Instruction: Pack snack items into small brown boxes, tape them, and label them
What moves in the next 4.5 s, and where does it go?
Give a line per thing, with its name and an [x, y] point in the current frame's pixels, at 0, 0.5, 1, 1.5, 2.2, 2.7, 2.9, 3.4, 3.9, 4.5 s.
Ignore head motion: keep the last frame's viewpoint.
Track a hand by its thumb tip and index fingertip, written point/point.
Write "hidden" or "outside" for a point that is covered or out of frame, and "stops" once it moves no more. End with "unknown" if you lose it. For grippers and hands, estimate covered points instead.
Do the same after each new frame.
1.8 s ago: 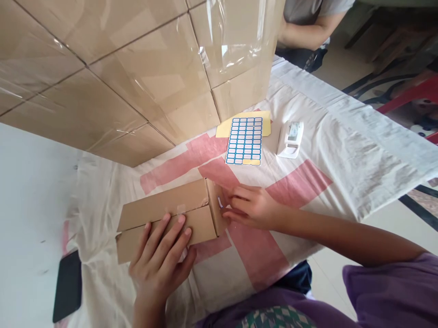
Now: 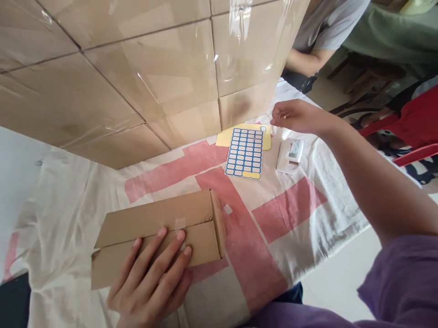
small brown cardboard box: [159, 237] [154, 234] [154, 234] [154, 234] [151, 236] stops
small blue-edged label: [228, 210] [228, 210] hidden hidden [228, 206] [224, 205] [223, 207] [220, 218] stops
right hand: [267, 127]/[276, 128] [243, 192]/[240, 191] [227, 207]/[224, 208] [226, 204]/[225, 206] [231, 206]/[231, 208] [232, 208]/[226, 207] [232, 211]/[226, 213] [226, 223]/[222, 224] [228, 232]/[220, 223] [235, 238]/[220, 217]

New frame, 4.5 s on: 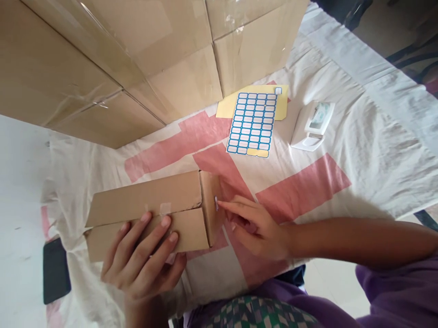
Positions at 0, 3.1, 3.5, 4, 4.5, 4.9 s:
small brown cardboard box: [155, 215] [345, 6] stops
small brown cardboard box: hidden hidden [19, 98] [18, 73] outside [40, 261]
yellow snack carton: hidden [48, 118] [48, 118] [25, 97] outside [131, 266]
small blue-edged label: [217, 203] hidden hidden hidden hidden [357, 22]
left hand: [174, 243]/[176, 238] [194, 235]/[202, 234] [40, 153]/[34, 153] [30, 100]/[42, 95] outside [125, 275]/[103, 269]
right hand: [232, 225]/[213, 205] [190, 146]/[197, 153] [36, 180]/[37, 169] [8, 105]/[20, 88] outside [68, 289]/[69, 292]

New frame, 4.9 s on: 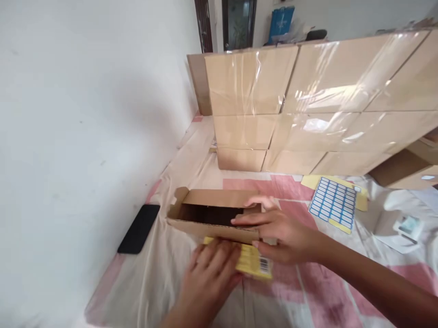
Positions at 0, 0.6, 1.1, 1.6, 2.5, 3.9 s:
small brown cardboard box: [216, 215] [244, 218] [259, 242] [256, 249] [257, 228] [259, 227]
yellow snack carton: [240, 258] outside [334, 295] [278, 222] hidden hidden
left hand: [235, 263]/[234, 245] outside/[228, 284] outside/[281, 258] [272, 237]/[258, 198] [230, 237]/[218, 205] [275, 250]/[254, 218]
right hand: [255, 240]/[245, 244] [294, 265]/[289, 259] [296, 291]/[310, 277] [305, 280]/[314, 268] [293, 261]/[289, 241] [401, 227]/[396, 232]

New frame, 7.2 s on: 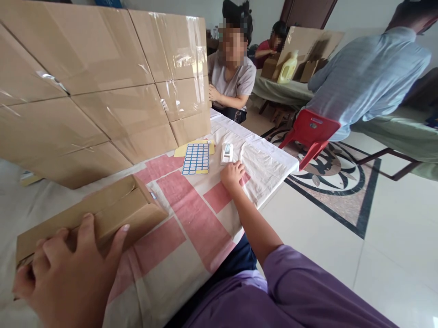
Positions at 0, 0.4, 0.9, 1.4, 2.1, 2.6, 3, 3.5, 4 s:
small brown cardboard box: [92, 228] [85, 229] [67, 238] [74, 236] [62, 206] [76, 173] [106, 166] [112, 162] [108, 159]
small blue-edged label: hidden hidden hidden hidden [206, 138] [199, 135] [159, 198] [152, 195] [150, 193]
piece of clear tape: hidden [198, 169] [97, 203] [107, 198] stops
left hand: [124, 231]/[85, 212] [122, 228]/[88, 216] [122, 222]/[87, 215] [120, 224]/[100, 215] [122, 222]/[106, 200] [118, 227]/[104, 202] [111, 230]/[102, 204] [113, 230]/[103, 205] [119, 229]/[104, 204]
right hand: [228, 168]/[225, 167] [199, 173]/[198, 179] [103, 206]/[106, 211] [101, 193]/[121, 171] [209, 135]/[205, 138] [196, 133]/[198, 138] [159, 199]/[159, 196] [153, 192]/[155, 194] [148, 193]/[136, 179]

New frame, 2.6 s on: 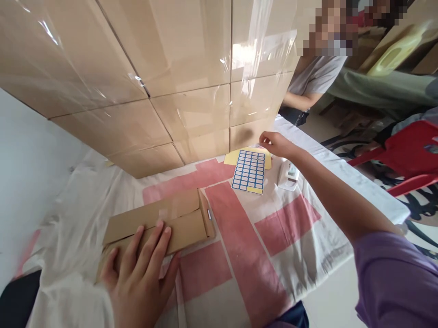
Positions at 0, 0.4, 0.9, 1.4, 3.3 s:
small brown cardboard box: [159, 228] [161, 225] [161, 223] [160, 223] [412, 206]
small blue-edged label: [261, 148] [213, 222] [207, 219] [205, 215] hidden
left hand: [173, 251]/[167, 227] [167, 250]/[164, 225] [168, 250]/[165, 225] [173, 250]/[166, 225] [393, 262]/[436, 243]
right hand: [258, 145]/[259, 151] [213, 225]/[213, 220] [209, 216]/[211, 219] [203, 215]/[193, 194] [394, 253]/[406, 241]

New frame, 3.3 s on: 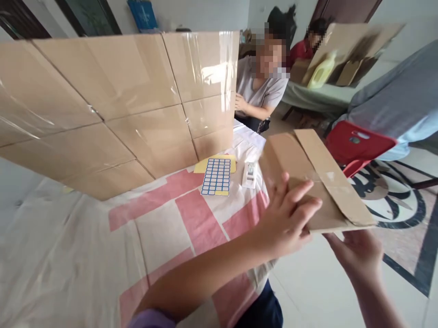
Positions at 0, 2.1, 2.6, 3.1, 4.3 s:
small brown cardboard box: [315, 182] [249, 126] stops
small brown cardboard box: hidden outside [7, 256] outside [138, 237]
illustrated snack pouch: hidden [50, 187] [22, 222] outside [68, 315]
left hand: [307, 225]/[318, 204] [17, 177]/[18, 180] unknown
right hand: [318, 220]/[327, 210] outside [78, 240]/[52, 259] unknown

